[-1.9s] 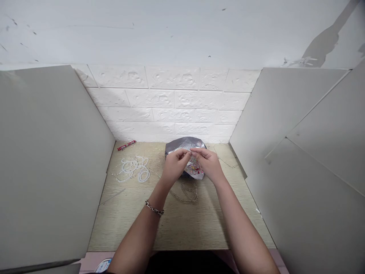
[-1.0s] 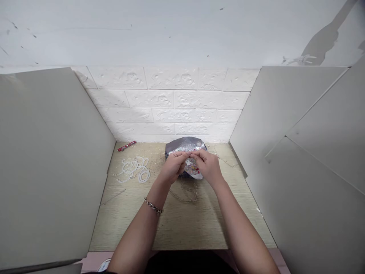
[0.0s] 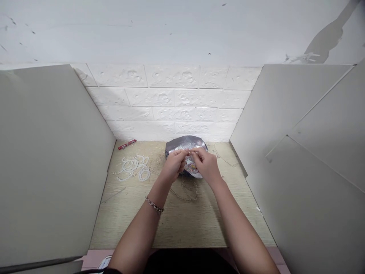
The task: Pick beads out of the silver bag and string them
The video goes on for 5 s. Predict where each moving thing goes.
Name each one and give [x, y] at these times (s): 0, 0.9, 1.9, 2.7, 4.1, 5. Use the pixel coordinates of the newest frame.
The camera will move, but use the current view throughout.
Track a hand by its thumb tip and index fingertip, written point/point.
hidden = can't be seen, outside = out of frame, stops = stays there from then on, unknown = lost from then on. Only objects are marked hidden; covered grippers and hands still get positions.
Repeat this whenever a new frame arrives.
left hand: [189, 149]/[189, 156] [191, 150]/[190, 157] [193, 151]/[193, 157] [203, 163]/[203, 161] [198, 164]/[197, 164] [194, 164]/[193, 166]
right hand: [194, 154]/[190, 152] [195, 155]/[192, 156] [196, 152]/[195, 153] [208, 146]/[199, 144] [197, 150]/[192, 148] [194, 153]/[190, 149]

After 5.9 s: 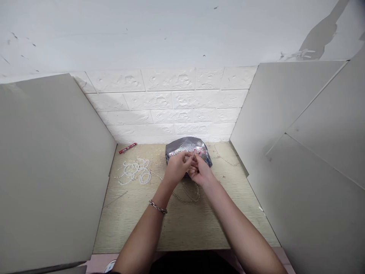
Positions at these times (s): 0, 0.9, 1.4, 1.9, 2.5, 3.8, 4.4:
left hand: [193, 158]/[192, 158] [188, 151]/[189, 154] [188, 151]/[189, 155] [187, 155]/[182, 161] [178, 151]/[183, 153] unknown
right hand: [194, 151]/[191, 156] [192, 152]/[191, 151] [191, 157]/[189, 154] [189, 158]/[187, 157] [197, 150]/[197, 151] [196, 150]/[201, 155] [196, 151]/[198, 152]

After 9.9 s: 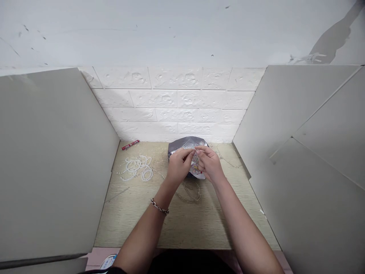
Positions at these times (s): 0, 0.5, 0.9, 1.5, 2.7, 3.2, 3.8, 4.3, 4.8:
left hand: [194, 153]/[197, 152] [193, 153]/[196, 152] [193, 153]/[196, 153] [193, 153]/[196, 152] [192, 154]/[196, 153] [192, 153]/[195, 157] [192, 153]/[191, 160] [192, 152]/[193, 159] [202, 157]/[200, 163]
right hand: [198, 151]/[196, 150] [197, 152]/[196, 150] [197, 151]/[196, 150] [196, 153]/[195, 151] [195, 153]/[194, 152] [193, 156]/[191, 155] [193, 157]/[191, 161] [194, 156]/[190, 158] [214, 147]/[208, 147]

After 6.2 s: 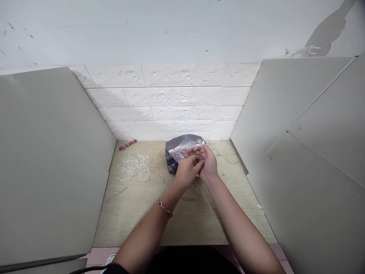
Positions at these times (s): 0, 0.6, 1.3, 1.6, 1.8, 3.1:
left hand: [202, 162]/[203, 163] [204, 163]/[204, 165] [190, 150]/[187, 156] stops
right hand: [205, 145]/[198, 150] [207, 147]/[201, 150] [194, 148]/[191, 148] [191, 152]/[190, 151] stops

